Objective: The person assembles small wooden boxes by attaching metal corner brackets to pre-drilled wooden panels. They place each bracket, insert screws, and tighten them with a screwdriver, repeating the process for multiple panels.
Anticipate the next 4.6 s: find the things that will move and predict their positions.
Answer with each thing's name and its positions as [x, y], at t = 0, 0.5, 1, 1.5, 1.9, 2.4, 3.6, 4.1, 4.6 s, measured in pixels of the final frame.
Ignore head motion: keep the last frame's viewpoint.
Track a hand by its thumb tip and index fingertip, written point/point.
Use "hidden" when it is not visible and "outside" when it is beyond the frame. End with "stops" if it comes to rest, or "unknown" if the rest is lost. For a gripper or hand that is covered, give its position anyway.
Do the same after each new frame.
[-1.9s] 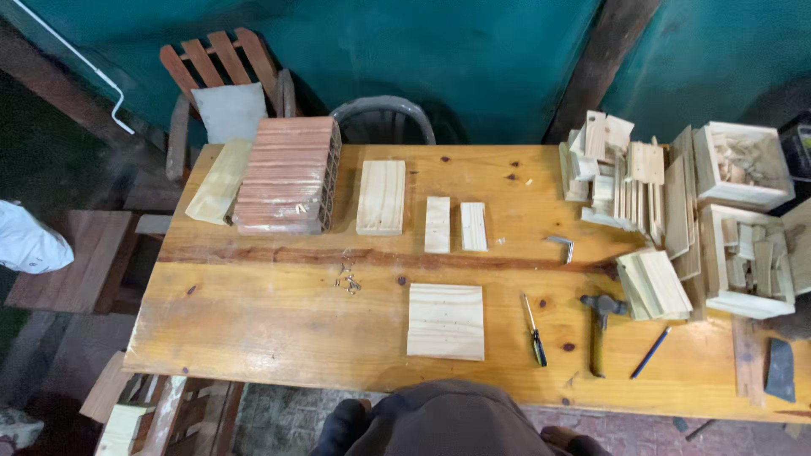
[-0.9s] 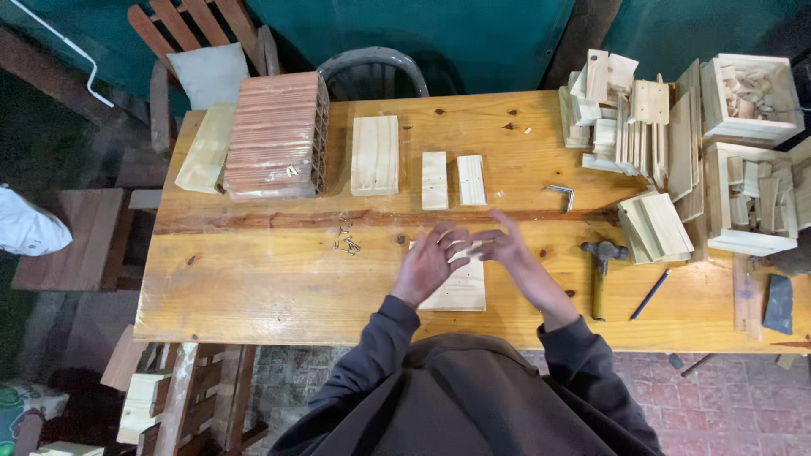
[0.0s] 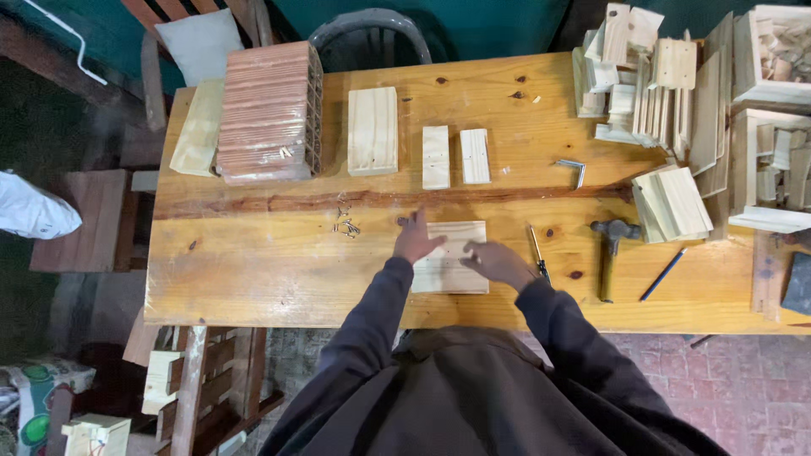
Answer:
small pre-drilled wooden panel: [436, 157] [441, 138] [457, 226] [455, 247] [452, 250] [454, 249] stops
metal corner bracket: hidden hidden hidden hidden hidden hidden [497, 235] [459, 265] [449, 245]
left hand: [446, 239]/[423, 204] [453, 180]/[424, 158] [441, 266]/[431, 229] [433, 258]/[433, 227] [427, 261]/[415, 247] [425, 260]/[411, 236] [472, 275]/[458, 260] [470, 273]/[466, 280] [437, 282]/[441, 261]
right hand: [462, 261]/[464, 253] [449, 200]/[458, 201] [504, 222]/[502, 226] [486, 259]/[492, 258] [487, 256]/[489, 250] [516, 237]/[515, 240] [504, 216]/[506, 216] [460, 250]/[462, 250] [446, 238]/[447, 235]

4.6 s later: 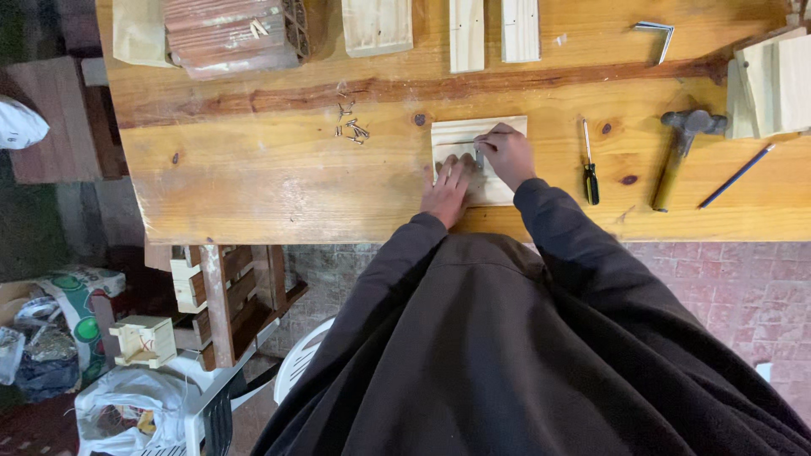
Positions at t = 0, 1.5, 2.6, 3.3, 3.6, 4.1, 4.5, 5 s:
small metal screw: hidden hidden hidden hidden hidden hidden [356, 142] [485, 168]
left hand: [463, 199]/[467, 174] [455, 185]/[469, 171] [456, 180]/[468, 173] [458, 182]/[467, 165] [455, 190]/[460, 170] [482, 190]/[481, 166] [487, 192]/[482, 168] [465, 190]/[479, 172]
right hand: [475, 146]/[477, 142] [477, 145]/[482, 146] [487, 149]/[482, 135] [371, 140]/[368, 135] [371, 143]/[369, 143] [364, 146]/[356, 141] [362, 150]/[359, 151] [491, 164]/[486, 162]

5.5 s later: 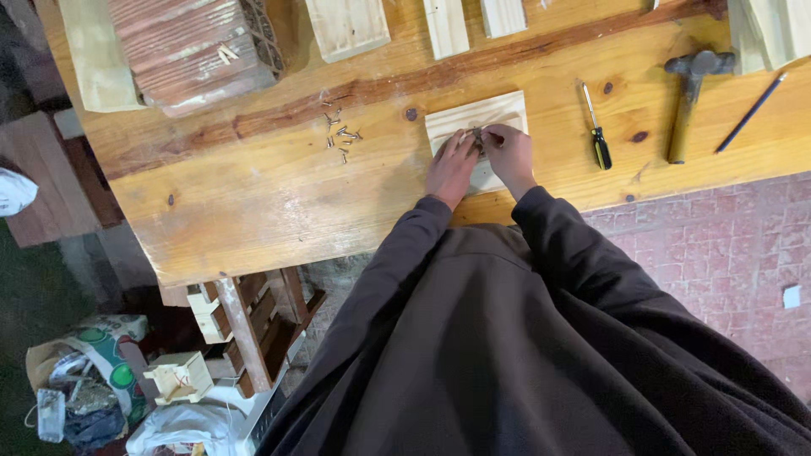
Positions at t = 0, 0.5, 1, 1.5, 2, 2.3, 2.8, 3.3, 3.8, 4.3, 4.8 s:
black and yellow screwdriver: [596, 129] [596, 129] [596, 129] [596, 129] [596, 129] [596, 129] [595, 127] [550, 142] [499, 136] stops
left hand: [467, 163]/[479, 151] [467, 166]/[474, 152] [469, 167]/[476, 152] [470, 154]/[464, 162] [462, 154]/[468, 145] [466, 145]/[473, 133] [477, 141]/[476, 138] stops
right hand: [484, 138]/[483, 134] [480, 136]/[482, 136] [483, 138]/[485, 136] [484, 139]/[484, 138] [481, 138]/[482, 137] [481, 138]/[481, 135] [579, 135]/[627, 125] [537, 147]/[562, 129] [494, 140]/[507, 130] [491, 146]/[487, 135] [487, 131]/[519, 152]

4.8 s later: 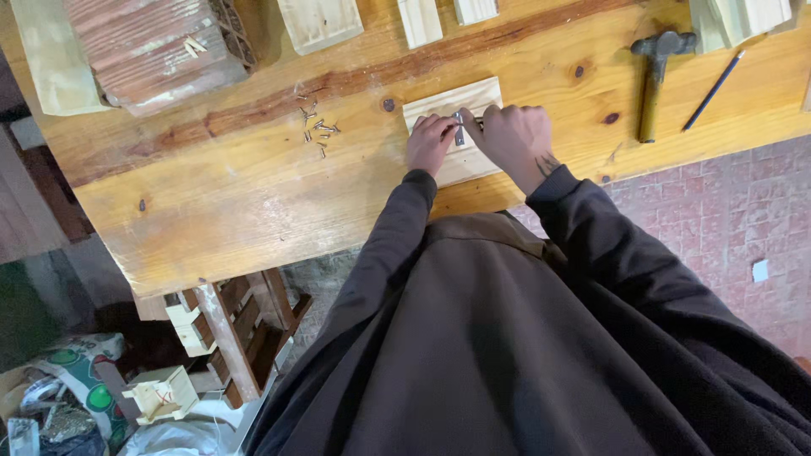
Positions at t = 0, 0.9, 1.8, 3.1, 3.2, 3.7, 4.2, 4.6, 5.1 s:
black and yellow screwdriver: [474, 123] [463, 125] hidden hidden hidden hidden [471, 119] [554, 108] [559, 88]
left hand: [456, 131]/[456, 124] [453, 131]/[454, 124] [452, 132]/[452, 128] [452, 131]/[455, 128] [449, 135]/[450, 139] [459, 130]/[460, 127] [460, 127]/[461, 126] [463, 129]/[458, 128] [338, 154]/[322, 149]
right hand: [465, 116]/[498, 136] [469, 137]/[465, 136] [471, 132]/[478, 140] [469, 129]/[479, 142] [477, 129]/[486, 145] [478, 122]/[481, 131] [483, 112]/[495, 107] [550, 122]/[557, 121] [559, 109]/[580, 93]

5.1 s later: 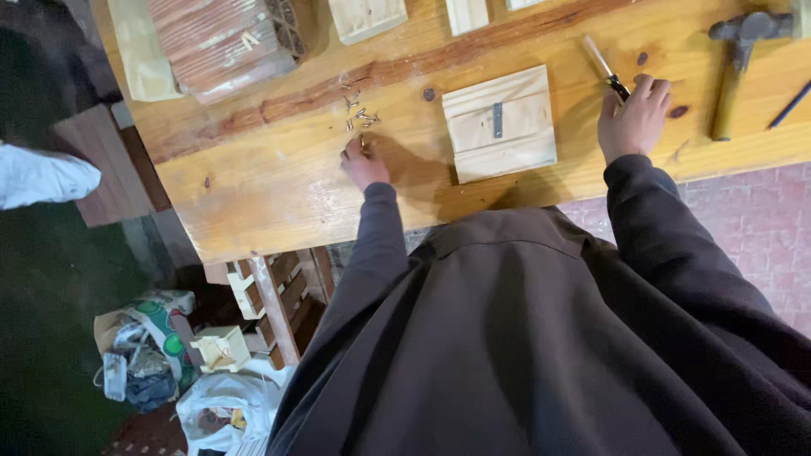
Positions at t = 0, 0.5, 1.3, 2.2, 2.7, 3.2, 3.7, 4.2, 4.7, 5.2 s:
black and yellow screwdriver: [612, 79] [609, 81] [609, 81] [609, 81] [609, 81] [609, 81] [609, 81] [578, 118] [515, 127] [510, 132]
small metal screw: [362, 144] [407, 145] [503, 145] [498, 134] [498, 133] [496, 130] stops
left hand: [374, 145]/[359, 140] [385, 146]/[384, 142] [482, 159]/[488, 140] [487, 152]/[486, 133] [485, 146]/[486, 132] [491, 142]/[497, 131] [496, 136]/[498, 137] [495, 129]/[494, 129] stops
right hand: [609, 102]/[635, 85] [539, 159]/[544, 146] [511, 144]/[510, 146] [502, 135]/[504, 135] [506, 135]/[506, 132] [504, 135]/[505, 135] [579, 89]/[629, 70] [573, 130]/[589, 115] [516, 133]/[524, 122] [514, 140]/[517, 129]

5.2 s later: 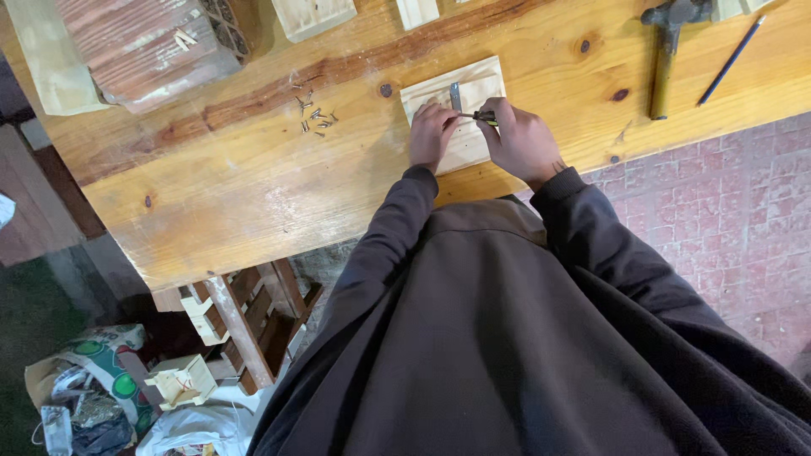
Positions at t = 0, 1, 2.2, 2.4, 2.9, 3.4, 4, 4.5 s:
right hand: [484, 124]/[486, 112] [490, 114]/[469, 107] [484, 102]/[483, 101] [477, 102]/[499, 100] [461, 105]/[485, 103] [466, 119]/[480, 114] [453, 124]/[477, 116] [476, 128]/[467, 135]

